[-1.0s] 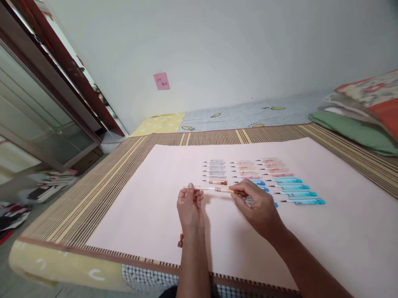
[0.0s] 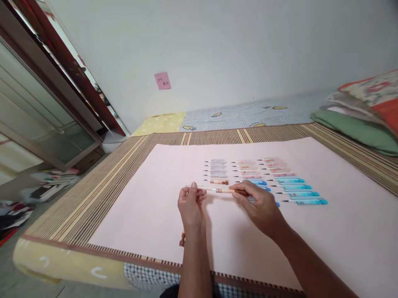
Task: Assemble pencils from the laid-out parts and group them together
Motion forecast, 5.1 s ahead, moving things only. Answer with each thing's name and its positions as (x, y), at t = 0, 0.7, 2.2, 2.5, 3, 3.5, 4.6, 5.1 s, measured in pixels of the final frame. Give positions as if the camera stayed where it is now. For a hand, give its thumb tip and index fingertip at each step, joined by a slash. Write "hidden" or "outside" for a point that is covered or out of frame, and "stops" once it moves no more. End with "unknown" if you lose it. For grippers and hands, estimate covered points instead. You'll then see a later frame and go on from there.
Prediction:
peach pencil with brown bear topper: (219, 190) (223, 191) (225, 196) (224, 198) (223, 198) (221, 201) (212, 198) (213, 198)
left hand: (197, 181)/(192, 190) (206, 184)/(203, 187) (215, 188)/(218, 183) (216, 186)/(214, 194) (216, 188)/(222, 188) (218, 187)/(214, 197) (205, 185)/(207, 189) (207, 185)/(209, 187)
right hand: (235, 193)/(231, 192) (234, 193)/(236, 200) (229, 195)/(235, 211) (224, 199)/(226, 205) (224, 200)/(229, 210) (221, 203)/(223, 210) (223, 220)/(216, 206) (223, 218)/(217, 208)

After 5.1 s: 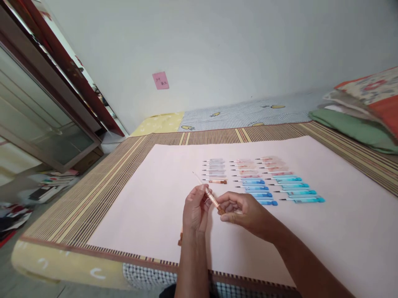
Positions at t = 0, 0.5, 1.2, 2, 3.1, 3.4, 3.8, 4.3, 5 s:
peach pencil with brown bear topper: (211, 198) (212, 208) (197, 226) (193, 223) (193, 221) (192, 221) (193, 221) (192, 222) (190, 225)
left hand: (205, 185)/(207, 187) (215, 189)/(213, 195) (166, 190)/(168, 190) (158, 192)/(160, 194) (185, 224)/(179, 228) (185, 229)/(182, 233) (186, 230)/(182, 233) (181, 227)/(179, 236) (179, 229)/(178, 235)
right hand: (221, 217)/(215, 208) (210, 214)/(217, 217) (201, 234)/(204, 236) (196, 250)/(193, 253) (191, 246)/(187, 247) (190, 247)/(183, 247) (190, 247)/(184, 247) (203, 233)/(197, 235) (197, 244)/(192, 247)

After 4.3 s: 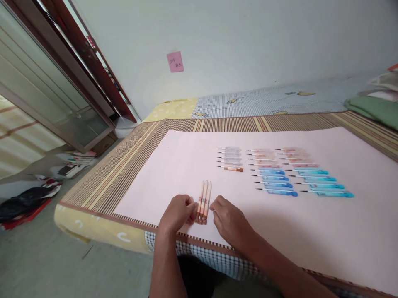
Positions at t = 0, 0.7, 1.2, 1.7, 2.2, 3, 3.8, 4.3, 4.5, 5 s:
peach pencil front barrel: hidden hidden hidden hidden hidden (228, 168) (230, 165) (229, 170) (217, 174) (207, 168)
left hand: (197, 206)/(195, 213) (195, 208)/(194, 213) (195, 207)/(194, 213) (191, 198)/(190, 209) (175, 178)/(170, 188) (187, 167)/(190, 173) (192, 167)/(192, 173) (212, 167)/(210, 170) (215, 165)/(213, 170) (201, 168)/(203, 165)
right hand: (218, 213)/(212, 215) (212, 222)/(208, 224) (208, 216)/(209, 223) (217, 216)/(212, 219) (217, 256)/(212, 260) (237, 166)/(236, 172) (242, 171)/(238, 172) (233, 169)/(233, 170) (220, 172)/(220, 174) (238, 174)/(235, 175)

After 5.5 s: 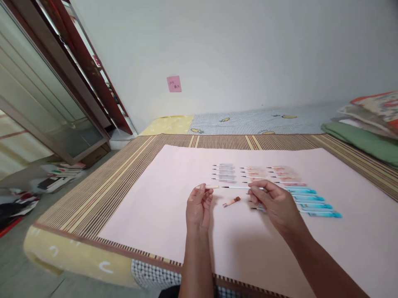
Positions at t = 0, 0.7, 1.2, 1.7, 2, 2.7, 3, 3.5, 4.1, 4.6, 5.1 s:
peach pencil front barrel: (210, 187) (211, 188) (216, 189) (216, 190) (214, 190) (207, 191) (213, 194) (207, 193) (212, 195) (217, 196) (219, 193)
white pencil refill with black tip: (237, 187) (235, 190) (232, 191) (233, 193) (233, 192) (243, 188) (246, 187) (249, 189) (250, 189) (256, 186) (255, 189)
left hand: (203, 185)/(203, 185) (211, 184)/(211, 185) (217, 187)/(216, 185) (219, 187)/(218, 187) (217, 186)/(216, 188) (208, 185)/(209, 191) (217, 193)/(218, 194) (202, 189)/(200, 184) (219, 200)/(221, 206) (221, 197)/(221, 202) (233, 193)/(228, 199)
right hand: (250, 186)/(249, 187) (250, 188)/(247, 190) (251, 188)/(239, 186) (245, 192)/(237, 192) (247, 189)/(243, 201) (256, 184)/(256, 195) (259, 184)/(258, 193) (260, 184)/(258, 191) (259, 184)/(257, 191) (264, 182)/(263, 190) (263, 183)/(261, 191)

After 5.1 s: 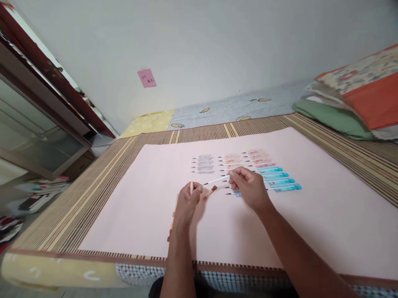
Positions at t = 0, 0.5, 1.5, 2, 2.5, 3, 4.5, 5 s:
peach pencil front barrel: (192, 188) (192, 188) (188, 189) (188, 189) (184, 184) (184, 183) (182, 187) (191, 187)
white pencil refill with black tip: (218, 180) (219, 180) (216, 181) (214, 183) (205, 190) (207, 185) (202, 185) (204, 188)
left hand: (203, 185)/(201, 192) (203, 186)/(201, 192) (199, 184)/(199, 188) (199, 185)/(200, 187) (183, 179)/(194, 180) (185, 180)/(187, 177) (181, 181)/(180, 186) (193, 180)/(192, 188)
right hand: (229, 171)/(230, 179) (230, 171)/(231, 178) (229, 172)/(232, 181) (226, 175)/(228, 183) (213, 191)/(217, 198) (217, 189)/(220, 196) (220, 185)/(219, 189) (212, 186)/(216, 195)

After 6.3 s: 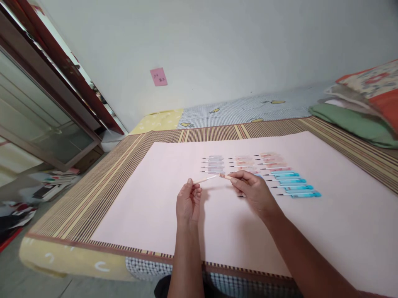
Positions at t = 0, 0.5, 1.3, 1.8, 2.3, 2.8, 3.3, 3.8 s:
peach pencil front barrel: (197, 182) (197, 184) (203, 187) (205, 185) (205, 186) stops
white pencil refill with black tip: (209, 178) (210, 184) (211, 188) hidden hidden hidden hidden hidden
peach rear barrel with brown bear topper: (229, 178) (226, 183) (225, 189) (227, 192) stops
left hand: (191, 178)/(193, 183) (200, 178)/(196, 188) (202, 180)/(201, 188) (207, 183)/(205, 180) (204, 181)/(205, 184) (206, 181)/(208, 184) (209, 188)/(209, 179) (212, 190)/(212, 185)
right hand: (231, 179)/(228, 177) (227, 186)/(227, 182) (226, 189)/(224, 194) (222, 192)/(222, 192) (224, 192)/(227, 199) (224, 192)/(228, 199) (223, 193)/(230, 202) (223, 193)/(229, 203)

